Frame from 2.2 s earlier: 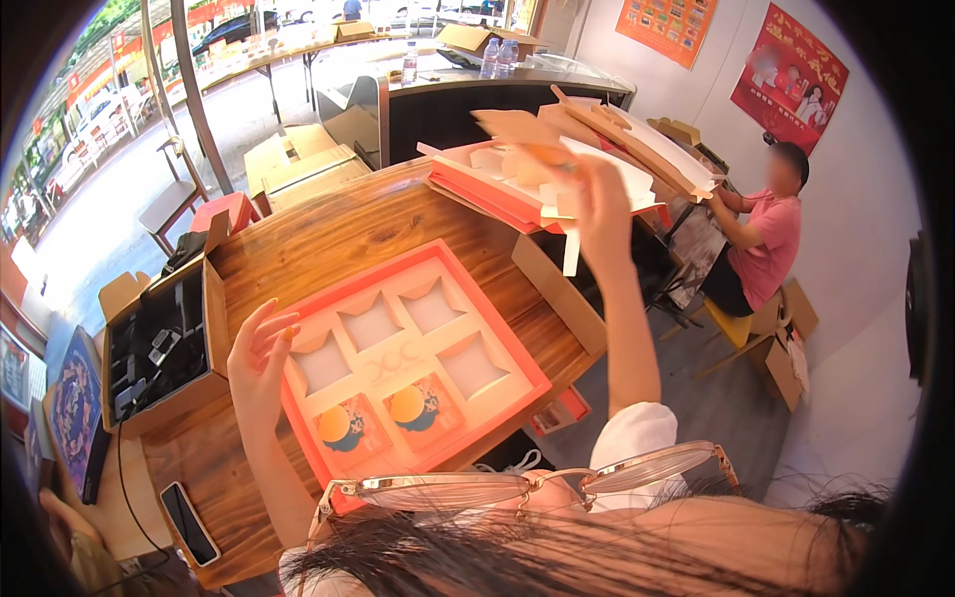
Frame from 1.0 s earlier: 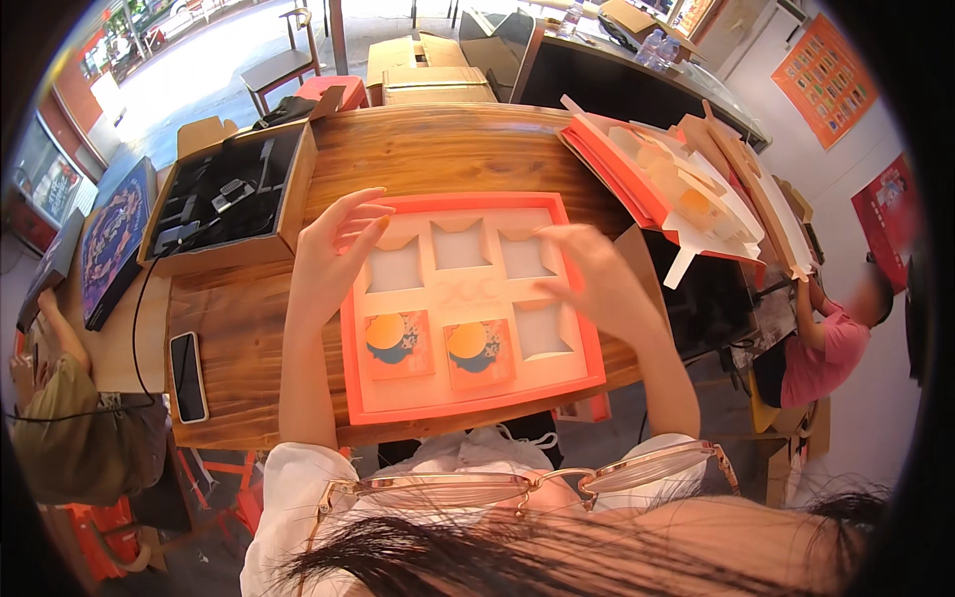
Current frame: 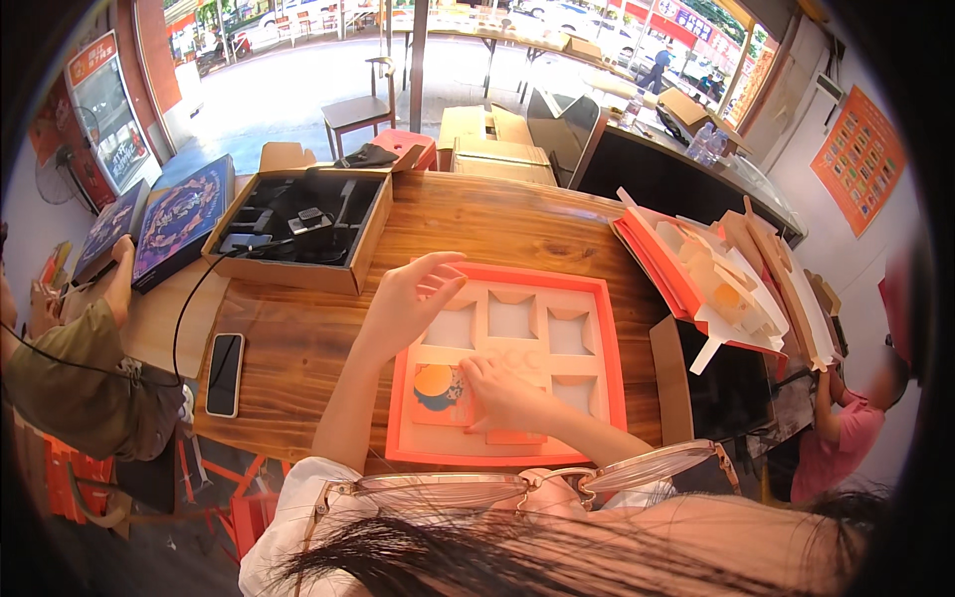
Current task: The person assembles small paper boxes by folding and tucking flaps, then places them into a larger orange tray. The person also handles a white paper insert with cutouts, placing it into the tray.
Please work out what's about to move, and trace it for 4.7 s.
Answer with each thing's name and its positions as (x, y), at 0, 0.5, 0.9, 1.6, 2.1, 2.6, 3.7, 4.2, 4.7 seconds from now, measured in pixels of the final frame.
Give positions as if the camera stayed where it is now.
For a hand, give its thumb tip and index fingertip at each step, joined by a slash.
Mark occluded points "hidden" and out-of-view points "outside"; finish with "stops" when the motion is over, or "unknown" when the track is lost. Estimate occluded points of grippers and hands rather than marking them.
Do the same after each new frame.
small orange paper box: (442, 393) (442, 393) (446, 393) (454, 364) (524, 257) (511, 287) (493, 334) (490, 302) (493, 297)
left hand: (455, 282)/(461, 257) (460, 282)/(461, 259) (458, 282)/(459, 259) (454, 278)/(455, 256) (485, 315)/(467, 233) (464, 330)/(465, 257) (473, 393)/(504, 272) (485, 349)/(489, 256) (481, 337)/(494, 261)
right hand: (470, 432)/(468, 373) (472, 431)/(467, 369) (481, 429)/(472, 361) (475, 409)/(477, 338) (532, 304)/(552, 241) (528, 320)/(546, 256) (525, 317)/(509, 288) (509, 318)/(511, 273) (500, 319)/(520, 271)

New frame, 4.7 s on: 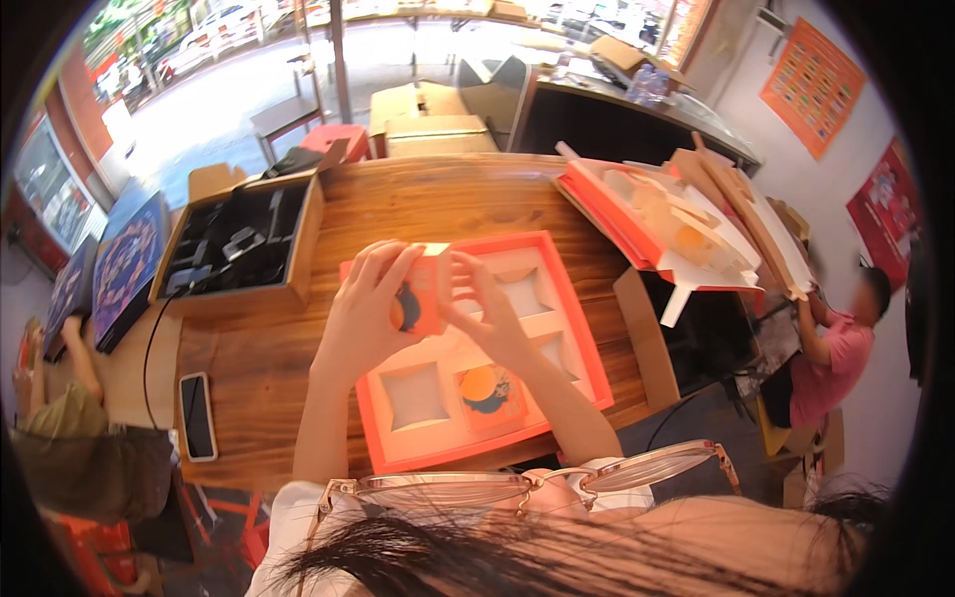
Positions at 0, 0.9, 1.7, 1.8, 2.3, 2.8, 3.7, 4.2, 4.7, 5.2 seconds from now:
small orange paper box: (421, 290) (414, 291) (418, 288) (410, 284) (416, 282) (411, 285) (431, 315) (408, 271) (394, 245) (398, 260)
left hand: (423, 330)/(417, 250) (415, 329)/(402, 247) (418, 328)/(404, 245) (416, 332)/(388, 239) (419, 339)/(385, 240) (410, 336)/(388, 240) (417, 356)/(428, 275) (398, 309)/(375, 228) (400, 295)/(345, 218) (399, 284)/(388, 248)
right hand: (439, 308)/(451, 252) (446, 301)/(448, 256) (462, 283)/(465, 285) (490, 258)/(477, 259) (504, 255)/(475, 257) (483, 257)/(481, 257) (466, 275)/(479, 265) (460, 305)/(446, 287) (457, 311)/(451, 287) (437, 320)/(460, 239)

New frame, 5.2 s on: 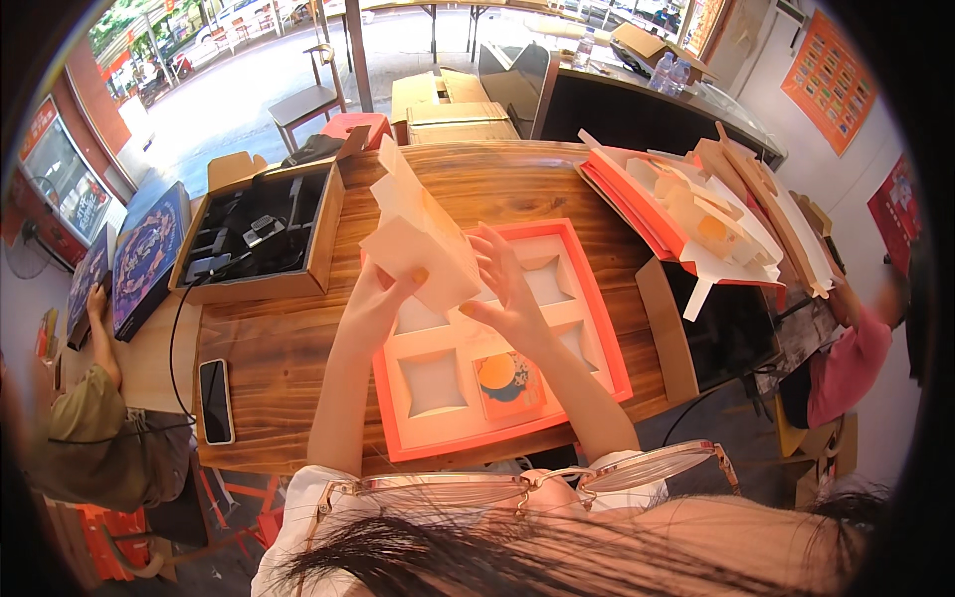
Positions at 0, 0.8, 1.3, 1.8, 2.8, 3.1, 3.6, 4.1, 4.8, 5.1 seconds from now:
small orange paper box: (421, 246) (425, 225) (434, 230) (434, 232) (432, 228) (417, 223) (398, 215) (394, 227) (394, 222) (424, 228)
left hand: (421, 270)/(411, 234) (387, 243)/(388, 229) (400, 243)/(393, 236) (405, 245)/(393, 237) (402, 247)/(383, 231) (379, 240)/(376, 226) (360, 236)/(356, 218) (336, 233)/(361, 216) (343, 227)/(366, 218) (392, 239)/(381, 232)
right hand: (458, 307)/(484, 226) (481, 289)/(517, 227) (495, 269)/(498, 228) (491, 266)/(492, 232) (484, 275)/(495, 221) (496, 271)/(491, 222) (483, 272)/(475, 278) (479, 286)/(462, 295) (486, 283)/(476, 255) (474, 280)/(500, 244)

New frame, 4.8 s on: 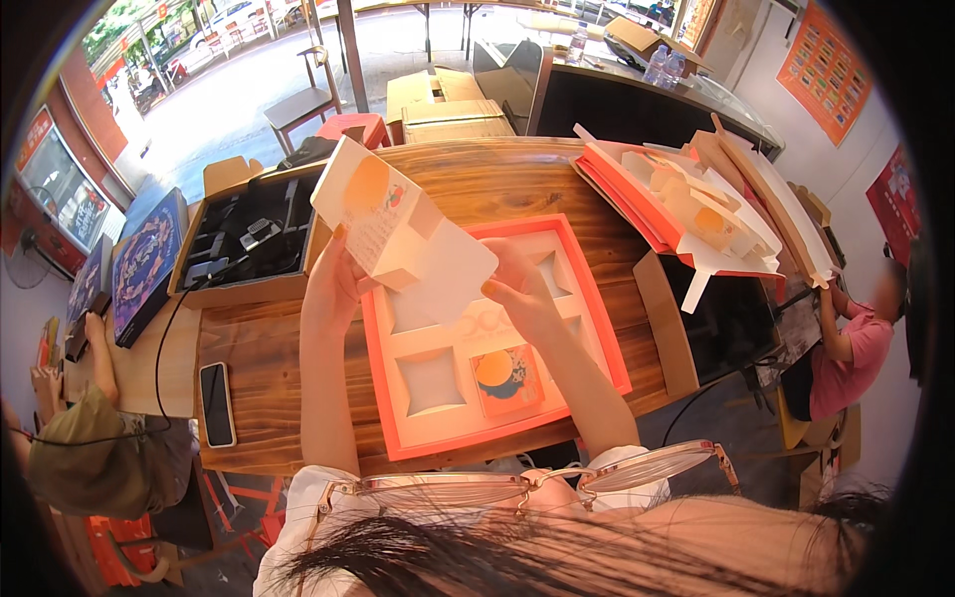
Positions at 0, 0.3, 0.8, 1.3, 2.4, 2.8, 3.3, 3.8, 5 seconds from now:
small orange paper box: (388, 221) (419, 226) (425, 235) (401, 217) (436, 248) (446, 250) (519, 206) (709, 212) (709, 212)
left hand: (337, 228)/(361, 218) (386, 238)/(375, 232) (388, 243)/(380, 235) (376, 231)/(358, 227) (420, 266)/(385, 234) (412, 268)/(384, 229) (393, 248)/(364, 211) (401, 253)/(388, 225) (437, 330)/(430, 289)
right hand: (480, 280)/(470, 253) (469, 277)/(494, 240) (501, 261)/(492, 245) (460, 300)/(462, 272) (466, 268)/(468, 242) (468, 272)/(463, 251) (534, 237)/(533, 223) (755, 259)/(757, 250) (546, 414)/(532, 348)

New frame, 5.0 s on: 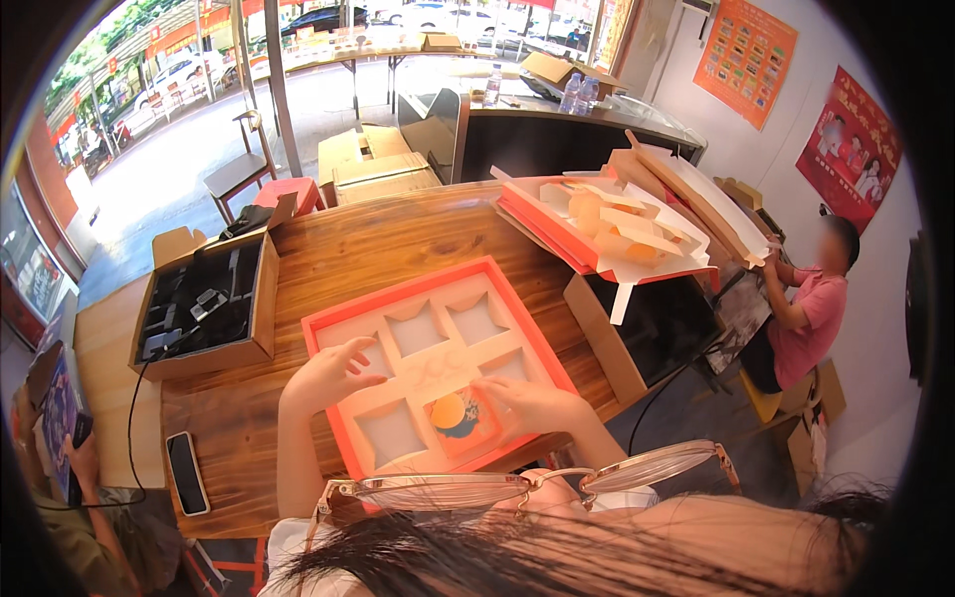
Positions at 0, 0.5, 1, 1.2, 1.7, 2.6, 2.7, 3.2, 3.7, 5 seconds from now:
small orange paper box: (460, 418) (453, 418) (435, 394) (424, 346) (385, 319) (391, 304) (390, 304) (387, 297) stops
left hand: (381, 380)/(370, 343) (385, 384)/(374, 343) (390, 380)/(385, 332) (389, 366)/(376, 300) (393, 373)/(352, 276) (375, 341)/(344, 276) (379, 348)/(348, 277) (380, 350)/(347, 277) (382, 350)/(352, 281) (350, 314)/(340, 280)
right hand: (500, 443)/(475, 385) (485, 440)/(462, 385) (458, 433)/(447, 367) (446, 393)/(445, 311) (411, 338)/(419, 276) (436, 305)/(424, 263) (435, 304)/(423, 262) (436, 301)/(420, 267) (430, 296)/(412, 279) (426, 308)/(429, 272)

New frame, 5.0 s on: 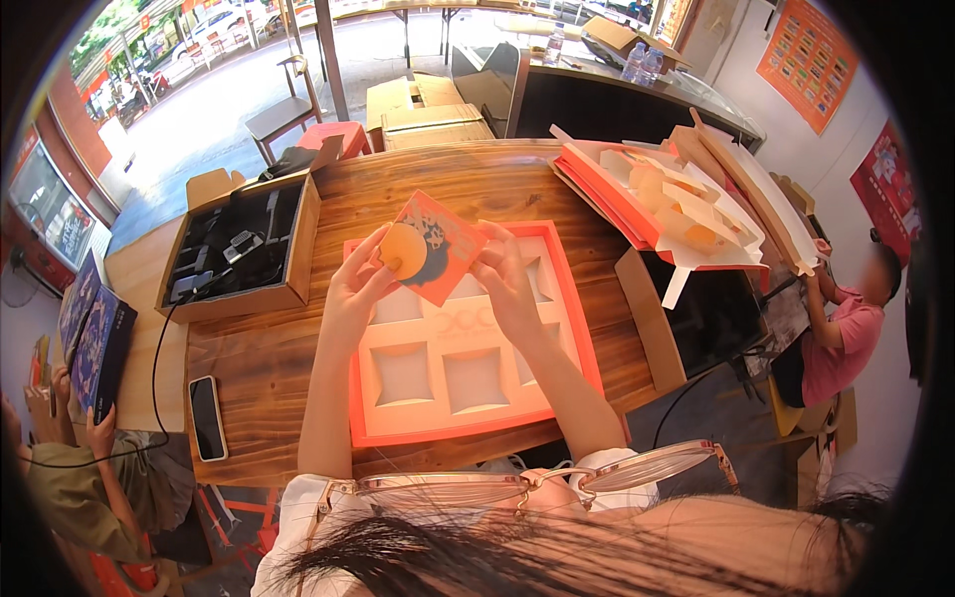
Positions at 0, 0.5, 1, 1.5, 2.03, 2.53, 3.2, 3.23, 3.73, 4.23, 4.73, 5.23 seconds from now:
small orange paper box: (430, 248) (419, 246) (417, 246) (411, 244) (392, 229) (398, 232) (399, 229) (396, 230) (392, 228) (418, 245) (415, 247) (408, 233)
left hand: (393, 264)/(385, 228) (377, 253)/(377, 225) (371, 251)/(370, 220) (362, 249)/(365, 222) (347, 244)/(343, 216) (352, 248)/(344, 216) (364, 249)/(363, 223) (362, 249)/(362, 224) (358, 249)/(360, 226) (373, 248)/(378, 228) (360, 247)/(366, 228) (360, 246)/(359, 222)
right hand: (475, 264)/(481, 226) (465, 268)/(473, 225) (456, 271)/(467, 223) (455, 279)/(463, 222) (479, 252)/(471, 246) (474, 253)/(466, 249) (499, 243)/(485, 238) (497, 243)/(483, 238) (481, 250)/(477, 239) (466, 261)/(482, 233) (492, 246)/(499, 234) (444, 292)/(445, 265)

